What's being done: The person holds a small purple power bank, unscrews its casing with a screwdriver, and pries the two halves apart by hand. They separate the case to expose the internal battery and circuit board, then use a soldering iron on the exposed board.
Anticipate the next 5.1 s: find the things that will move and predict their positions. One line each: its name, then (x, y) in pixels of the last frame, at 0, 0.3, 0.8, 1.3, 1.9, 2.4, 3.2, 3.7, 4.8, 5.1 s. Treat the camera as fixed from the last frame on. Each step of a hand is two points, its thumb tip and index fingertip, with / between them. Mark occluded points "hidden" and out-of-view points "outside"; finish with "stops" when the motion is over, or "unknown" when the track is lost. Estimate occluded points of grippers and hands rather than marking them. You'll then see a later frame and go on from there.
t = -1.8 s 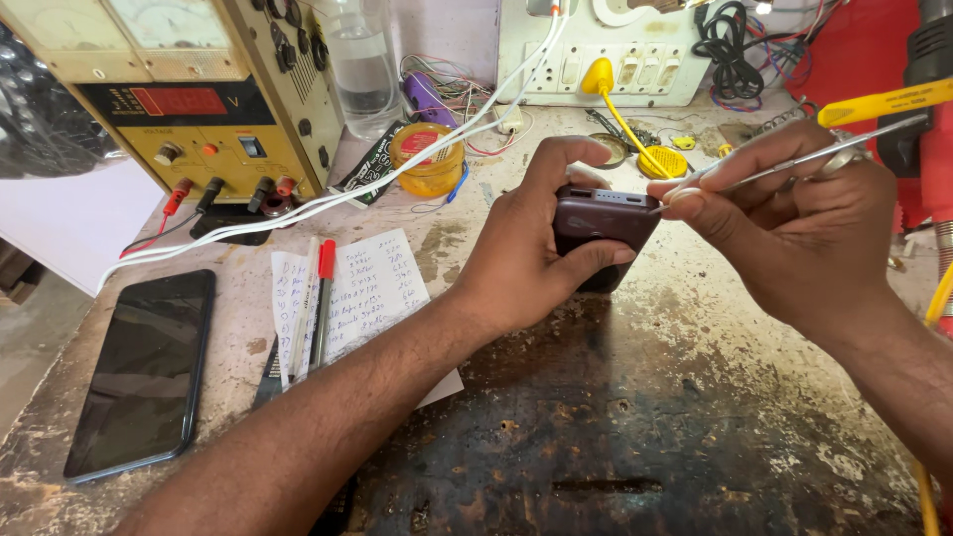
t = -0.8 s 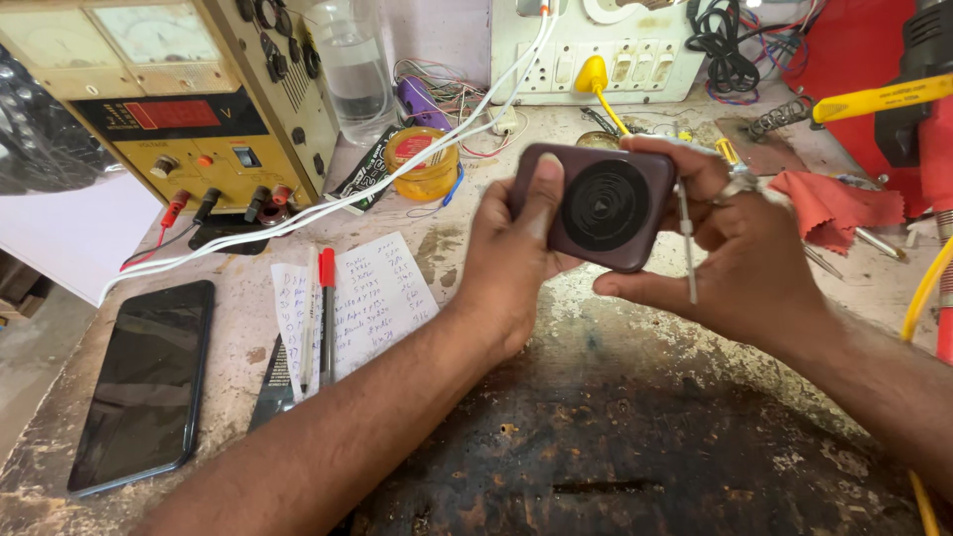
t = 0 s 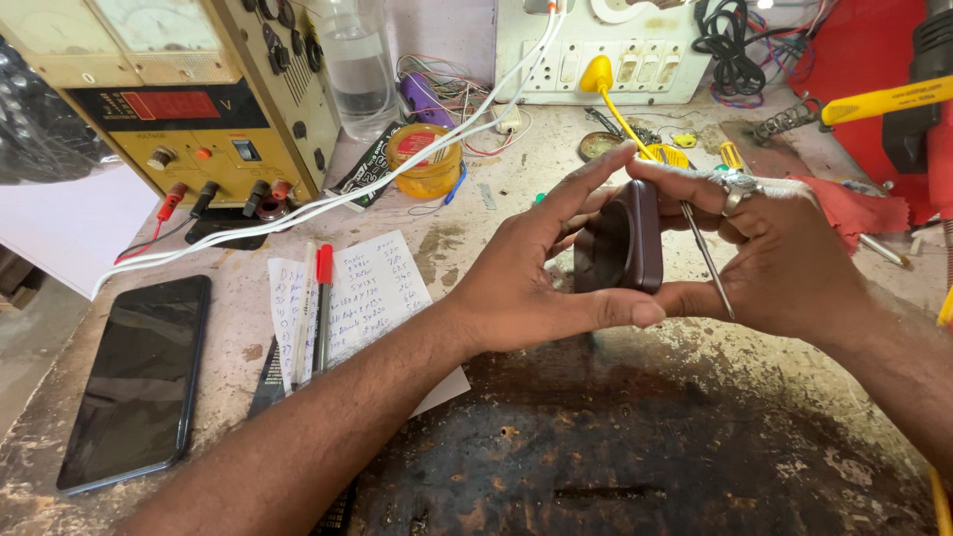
small purple power bank: (621, 243) (595, 229) (583, 222) (564, 212) (569, 211) (578, 216) (591, 219) (595, 228) (601, 224) (591, 222)
thin metal screwdriver: (706, 256) (719, 250) (752, 261) (710, 183) (642, 210) (642, 212) (650, 212) (654, 233) (644, 267) (624, 274)
left hand: (647, 318)/(626, 146) (640, 294)/(593, 175) (623, 276)/(572, 139) (621, 249)/(538, 179) (624, 239)/(541, 176) (628, 236)/(545, 182) (632, 238)/(556, 186) (639, 253)/(563, 184) (615, 256)/(587, 188) (601, 237)/(582, 178)
right hand: (651, 312)/(644, 169) (671, 252)/(654, 163) (702, 217)/(660, 181) (677, 218)/(691, 261) (664, 226)/(649, 207) (669, 228)/(688, 238) (682, 231)/(667, 212) (683, 242)/(685, 247) (689, 279)/(682, 267) (678, 296)/(665, 284)

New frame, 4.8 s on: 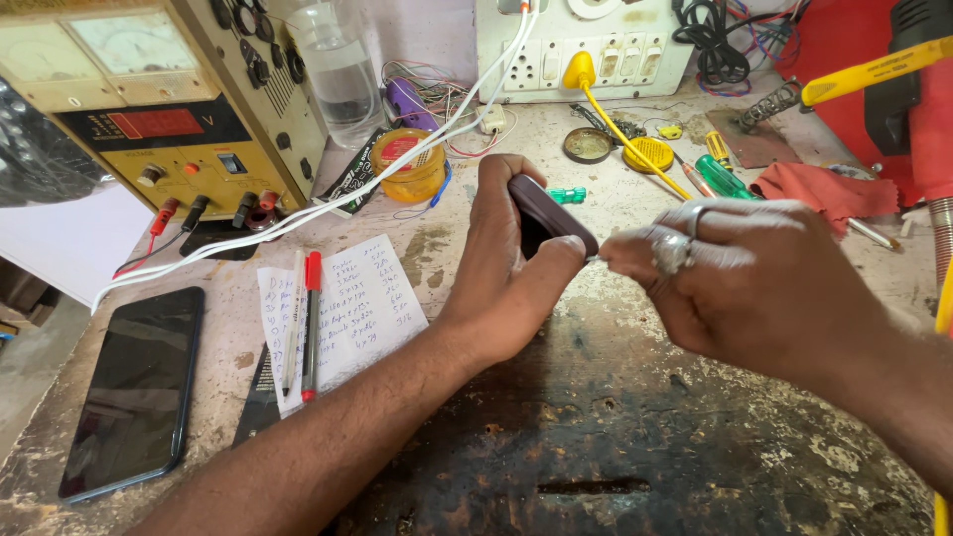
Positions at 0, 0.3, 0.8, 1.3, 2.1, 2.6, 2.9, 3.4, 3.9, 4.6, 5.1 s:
small purple power bank: (551, 217) (542, 216) (540, 211) (544, 213) (529, 215) (527, 215) (518, 211) (526, 210) (528, 210) (515, 211) (530, 220)
thin metal screwdriver: (599, 259) (578, 267) (587, 255) (587, 236) (573, 237) (570, 240) (565, 245) (569, 248) (569, 249) (568, 252) (577, 245)
left hand: (564, 249)/(536, 182) (552, 231)/(533, 173) (559, 238)/(522, 170) (567, 215)/(525, 169) (548, 199)/(508, 171) (551, 210)/(506, 172) (547, 205)/(495, 170) (555, 205)/(502, 173) (565, 207)/(501, 174) (536, 194)/(494, 167) (550, 222)/(510, 173)
right hand: (643, 269)/(637, 258) (631, 287)/(618, 276) (631, 283)/(622, 271) (623, 263)/(624, 251) (589, 242)/(598, 249) (584, 247)/(585, 238) (581, 255)/(632, 283) (583, 255)/(625, 273) (590, 280)/(604, 280) (586, 262)/(607, 270) (605, 279)/(592, 280)

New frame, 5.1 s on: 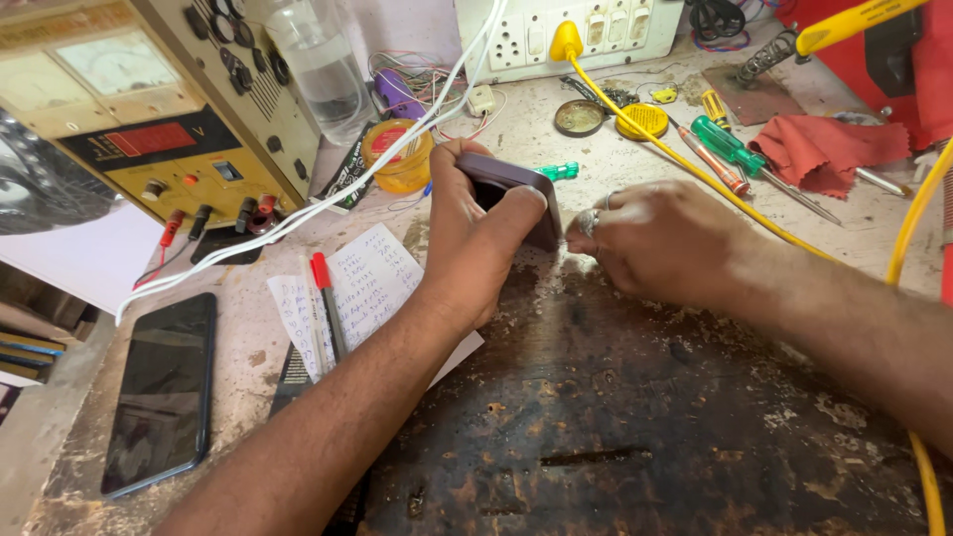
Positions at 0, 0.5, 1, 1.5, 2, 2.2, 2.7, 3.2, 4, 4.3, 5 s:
small purple power bank: (514, 194) (500, 179) (506, 176) (498, 161) (499, 162) (497, 160) (498, 163) (506, 190) (502, 176) stops
thin metal screwdriver: (564, 215) (572, 205) (581, 194) (584, 179) (583, 186) (583, 179) (586, 181) (580, 227) (581, 194) stops
left hand: (532, 193)/(492, 149) (444, 152)/(449, 152) (499, 150)/(474, 149) (499, 142)/(445, 134) (503, 143)/(446, 131) (497, 141)/(443, 130) (506, 150)/(441, 133) (519, 177)/(463, 151) (492, 150)/(474, 150) (491, 146)/(471, 149) (499, 157)/(455, 154)
right hand: (595, 247)/(582, 249) (578, 221)/(583, 215) (593, 201)/(599, 198) (601, 199)/(596, 182) (603, 202)/(606, 204) (607, 200)/(612, 207) (607, 197)/(618, 199) (595, 231)/(605, 231) (596, 207)/(593, 199) (598, 201)/(594, 194) (600, 202)/(631, 219)

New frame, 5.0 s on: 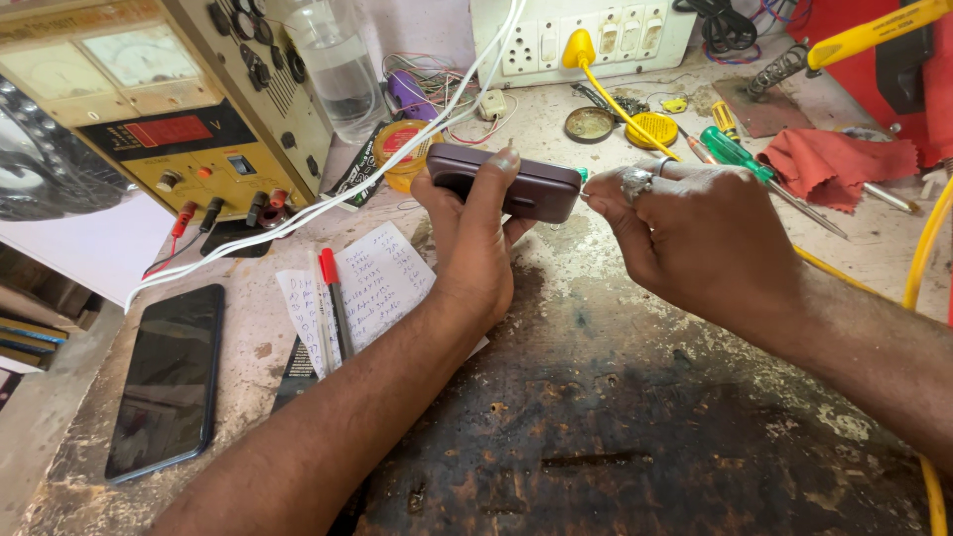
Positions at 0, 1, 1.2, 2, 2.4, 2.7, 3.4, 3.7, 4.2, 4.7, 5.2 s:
small purple power bank: (505, 183) (506, 192) (506, 190) (500, 176) (504, 181) (499, 179) (546, 178) (556, 169) (541, 166) (530, 181) (530, 187)
thin metal screwdriver: (584, 195) (574, 216) (574, 214) (576, 208) (579, 214) (570, 225) (634, 195) (638, 190) (603, 203) (617, 164) (575, 209)
left hand: (503, 159)/(460, 156) (505, 163)/(470, 163) (500, 162)/(472, 165) (493, 150)/(468, 148) (502, 156)/(467, 154) (493, 150)/(469, 148) (514, 153)/(498, 149) (539, 175)/(485, 116) (569, 202)/(488, 100) (592, 245)/(475, 125) (591, 249)/(471, 117)
right hand: (600, 207)/(630, 225) (580, 219)/(591, 215) (592, 222)/(608, 226) (589, 211)/(594, 211) (591, 217)/(597, 221) (581, 226)/(576, 253) (560, 265)/(575, 131) (580, 237)/(587, 172) (589, 229)/(578, 206) (624, 204)/(605, 182) (597, 217)/(596, 218)

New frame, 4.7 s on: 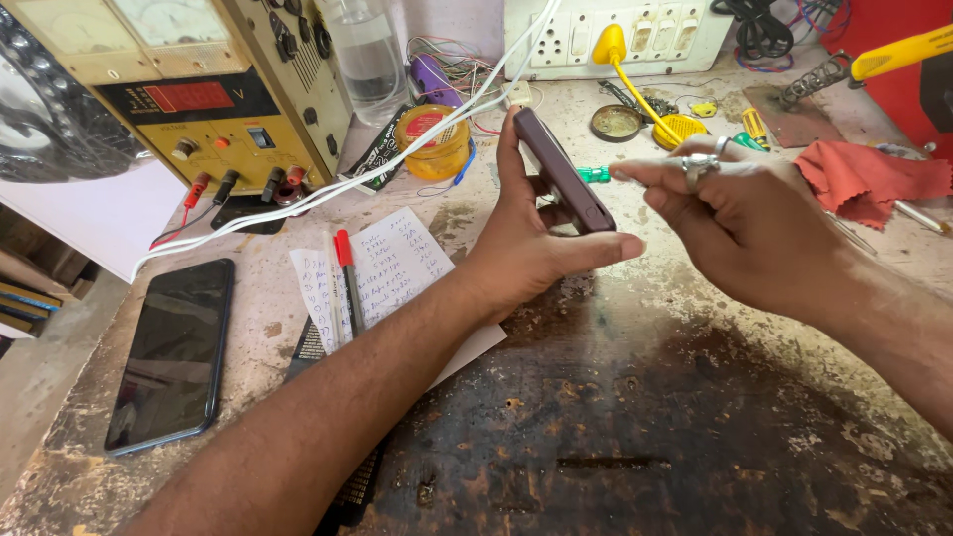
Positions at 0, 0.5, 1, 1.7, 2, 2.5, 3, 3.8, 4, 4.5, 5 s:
small purple power bank: (564, 174) (564, 180) (575, 183) (586, 189) (589, 192) (600, 196) (610, 199) (618, 195) (608, 180) (612, 196) (600, 212)
thin metal screwdriver: (655, 164) (611, 207) (618, 209) (626, 214) (626, 206) (634, 173) hidden hidden hidden (669, 224) (667, 235)
left hand: (627, 246)/(508, 112) (624, 250)/(508, 102) (630, 246)/(512, 104) (627, 263)/(543, 106) (626, 265)/(549, 112) (635, 274)/(560, 117) (634, 284)/(582, 122) (640, 279)/(585, 109) (658, 272)/(562, 85) (651, 298)/(582, 99) (615, 213)/(576, 103)
right hand: (660, 205)/(639, 182) (634, 217)/(632, 218) (664, 246)/(636, 202) (646, 219)/(654, 221) (659, 223)/(650, 203) (677, 209)/(651, 178) (666, 182)/(670, 183) (683, 178)/(680, 186) (655, 209)/(644, 164) (637, 265)/(604, 186) (623, 281)/(600, 191)

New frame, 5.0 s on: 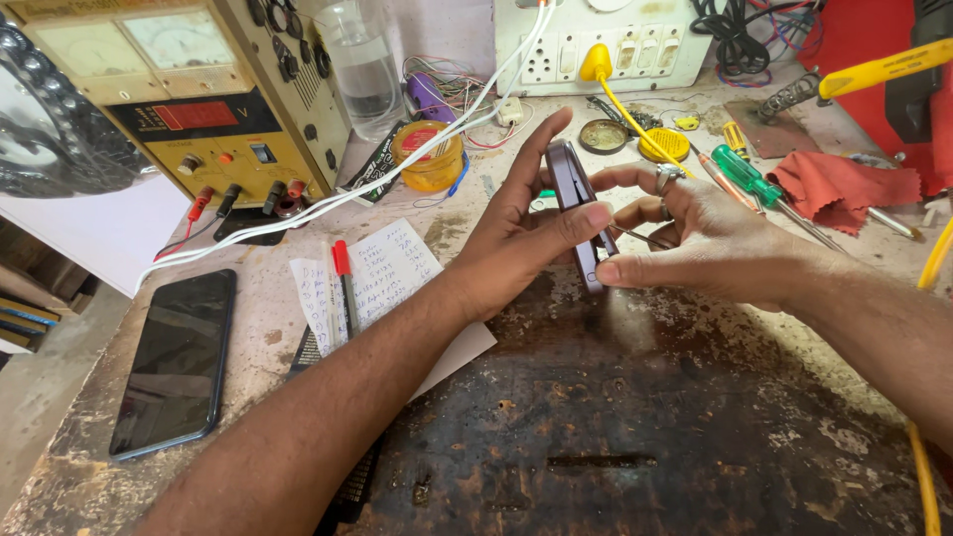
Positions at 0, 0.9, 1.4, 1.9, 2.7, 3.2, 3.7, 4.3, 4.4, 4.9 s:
small purple power bank: (581, 216) (578, 224) (570, 203) (566, 189) (573, 188) (588, 191) (580, 190) (580, 185) (582, 183) (591, 186)
thin metal screwdriver: (643, 237) hidden hidden (607, 199) (621, 198) (625, 195) (629, 191) (630, 187) (632, 185) (641, 187)
left hand: (592, 216)/(557, 116) (586, 198)/(571, 133) (591, 200)/(533, 114) (610, 235)/(549, 128) (612, 229)/(553, 119) (613, 241)/(568, 121) (620, 234)/(553, 121) (622, 234)/(539, 116) (626, 233)/(541, 121) (627, 229)/(542, 123)
right hand: (602, 280)/(582, 197) (602, 262)/(583, 157) (616, 226)/(607, 173) (633, 214)/(614, 196) (651, 213)/(653, 207) (676, 199)/(641, 172) (660, 189)/(647, 178) (681, 195)/(651, 174) (685, 192)/(649, 167) (676, 196)/(662, 177)

